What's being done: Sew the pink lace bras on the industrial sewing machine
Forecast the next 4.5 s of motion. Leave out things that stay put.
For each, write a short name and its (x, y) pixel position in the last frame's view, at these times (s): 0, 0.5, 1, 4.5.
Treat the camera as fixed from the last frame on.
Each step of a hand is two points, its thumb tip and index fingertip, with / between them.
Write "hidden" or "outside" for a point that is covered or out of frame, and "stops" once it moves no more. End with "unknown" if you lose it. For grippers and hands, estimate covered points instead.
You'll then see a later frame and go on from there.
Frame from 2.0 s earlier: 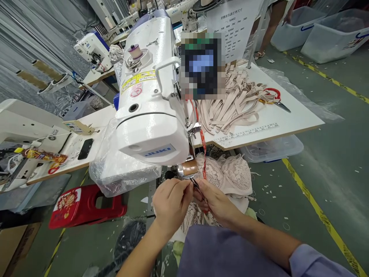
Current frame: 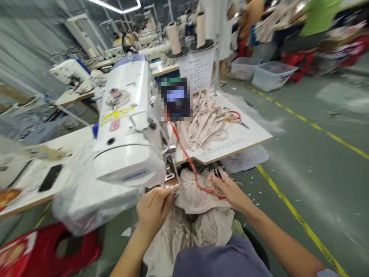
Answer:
thread snips on red cord: (219, 178) (181, 199) hidden hidden
pink lace bra: (199, 194) (199, 194) (199, 194) (201, 216)
left hand: (168, 197)/(171, 196) (173, 196)/(175, 203) (163, 186)/(165, 204) (196, 217)/(192, 218)
right hand: (209, 183)/(210, 190) (181, 191)/(182, 207) (221, 176)/(222, 169) (195, 241)/(180, 209)

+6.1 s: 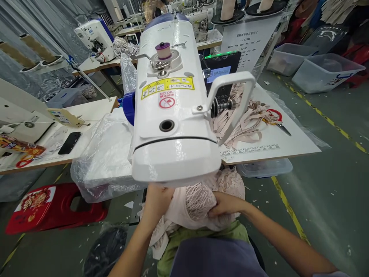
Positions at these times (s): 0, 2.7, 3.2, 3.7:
pink lace bra: (195, 205) (188, 201) (196, 196) (222, 212)
left hand: (172, 184)/(160, 195) (174, 165)/(176, 168) (169, 175)/(158, 189) (191, 207)/(187, 210)

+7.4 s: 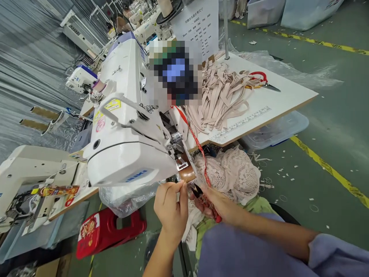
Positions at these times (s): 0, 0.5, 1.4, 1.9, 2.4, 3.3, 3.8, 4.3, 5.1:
thread snips on red cord: (200, 195) (202, 191) (205, 183) (195, 171) (205, 173) (221, 177) (197, 185) hidden hidden

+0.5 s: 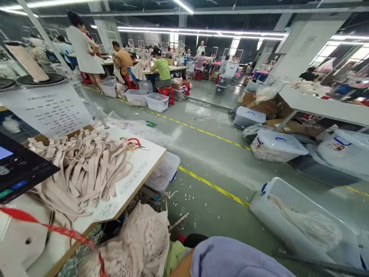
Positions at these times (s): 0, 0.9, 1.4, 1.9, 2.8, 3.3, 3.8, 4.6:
thread snips on red cord: outside outside outside (125, 273) (150, 252) outside hidden hidden

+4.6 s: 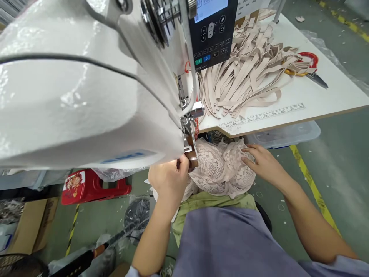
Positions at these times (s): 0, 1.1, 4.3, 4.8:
pink lace bra: (219, 168) (219, 168) (205, 169) (206, 168)
left hand: (176, 156)/(174, 177) (180, 154)/(174, 163) unknown
right hand: (242, 156)/(240, 152) (187, 149)/(179, 151) (208, 176)/(203, 180) (206, 178)/(203, 180)

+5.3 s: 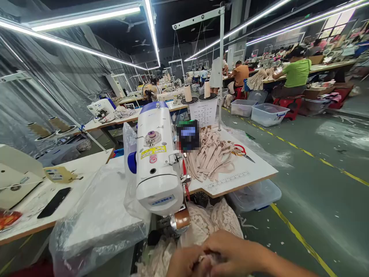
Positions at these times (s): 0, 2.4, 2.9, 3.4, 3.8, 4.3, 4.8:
pink lace bra: (203, 262) (184, 268) (181, 258) (188, 236) (204, 268) (190, 245) (188, 246)
right hand: outside/(202, 261) (190, 209)/(194, 209) (206, 226)/(195, 220) (215, 206)/(211, 206) (195, 256)/(200, 271) (185, 218)/(197, 224) (187, 216)/(201, 222)

